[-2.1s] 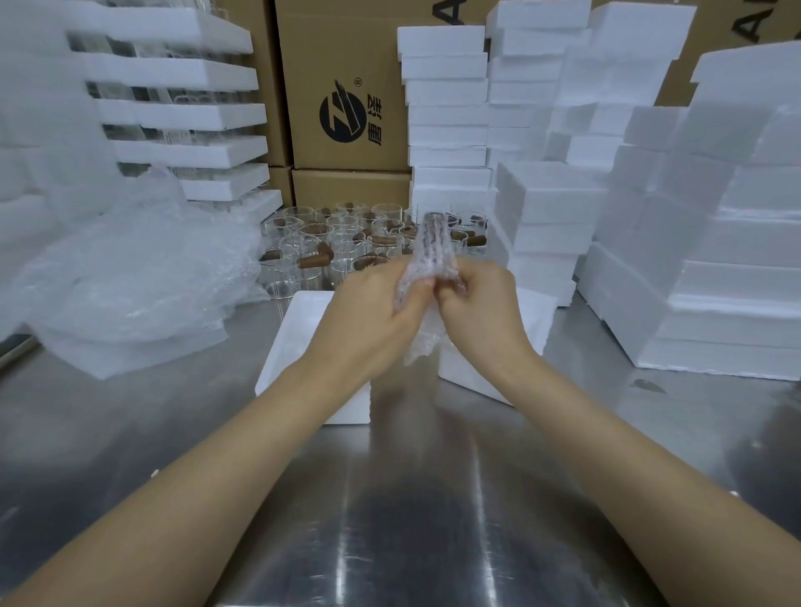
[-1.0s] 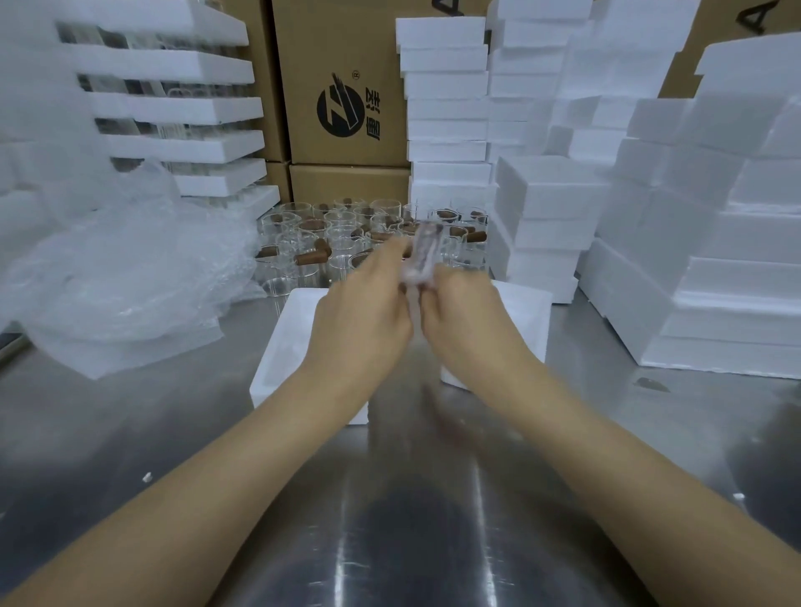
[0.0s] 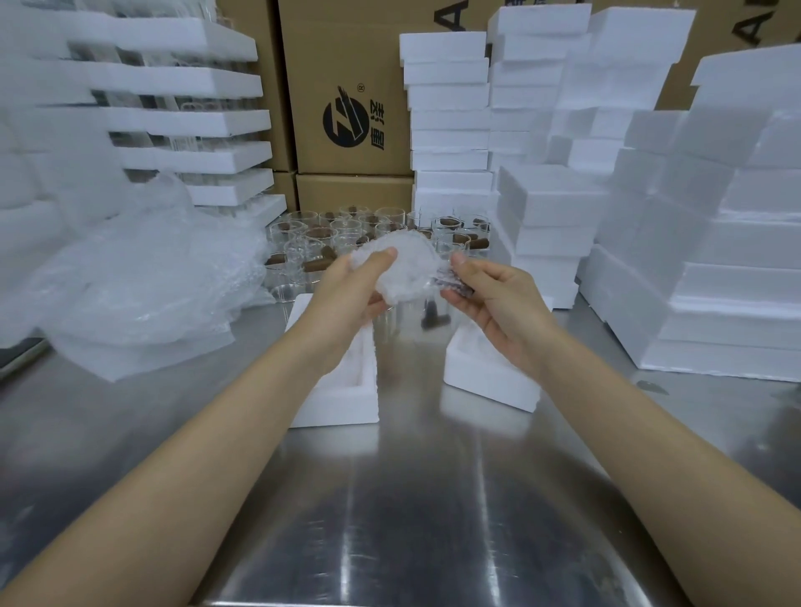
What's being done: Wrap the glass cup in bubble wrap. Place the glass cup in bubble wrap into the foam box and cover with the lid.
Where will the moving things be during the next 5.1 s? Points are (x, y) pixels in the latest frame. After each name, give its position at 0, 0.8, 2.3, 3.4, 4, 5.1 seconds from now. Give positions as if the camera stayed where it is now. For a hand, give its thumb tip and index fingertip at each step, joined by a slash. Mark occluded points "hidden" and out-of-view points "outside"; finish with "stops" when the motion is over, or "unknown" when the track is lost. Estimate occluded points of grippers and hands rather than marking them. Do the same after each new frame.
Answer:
bubble-wrapped glass cup with wooden handle: (407, 268) (427, 253) (391, 297) (357, 301) stops
white foam box base: (338, 373) (338, 373) (338, 373) (380, 332) (379, 331) (390, 330)
white foam box lid: (492, 363) (492, 363) (492, 363) (492, 363) (527, 361) (519, 243)
left hand: (395, 255)/(392, 258) (313, 299)/(288, 330) (394, 269)/(366, 268) (331, 279)/(321, 317) (297, 296)/(306, 307) (318, 305)/(316, 305)
right hand: (449, 254)/(444, 270) (477, 250)/(468, 246) (440, 274)/(429, 277) (425, 333)/(428, 329) (460, 351)/(487, 317) (561, 174)/(556, 171)

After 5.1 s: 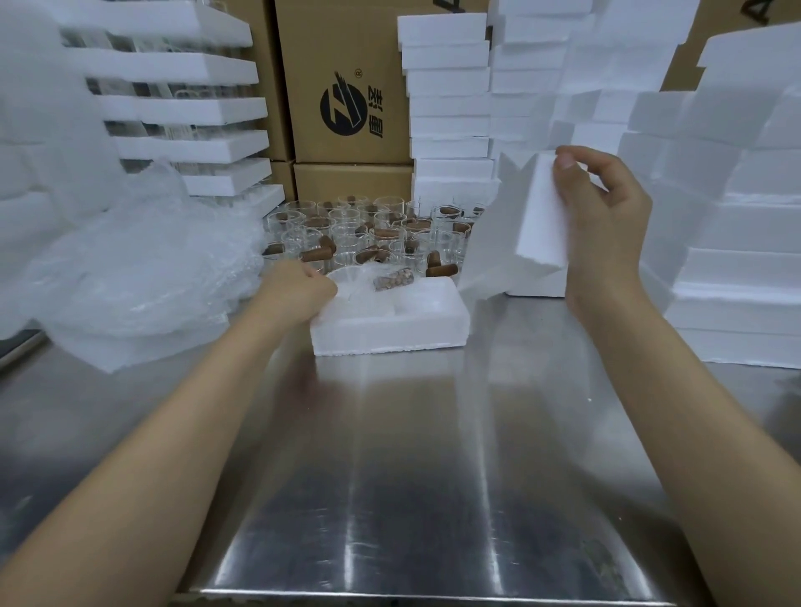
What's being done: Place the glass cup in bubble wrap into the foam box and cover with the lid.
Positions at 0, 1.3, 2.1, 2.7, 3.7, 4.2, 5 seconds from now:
white foam box base: (389, 319) (411, 339) (411, 339) (425, 338) (421, 338) (437, 341) (545, 329)
white foam box lid: (519, 228) (414, 274) (409, 273) (424, 287) (422, 290) (440, 290) (557, 280)
left hand: (316, 295)/(314, 294) (362, 246)/(355, 263) (354, 239)/(363, 235) (362, 259)/(368, 273) (362, 256)/(367, 270) (390, 258)/(368, 247) (498, 289)/(472, 272)
right hand: (563, 157)/(558, 154) (484, 224)/(465, 238) (468, 266)/(460, 230) (476, 274)/(464, 253) (464, 341)/(463, 257) (479, 332)/(483, 252) (595, 334)/(605, 270)

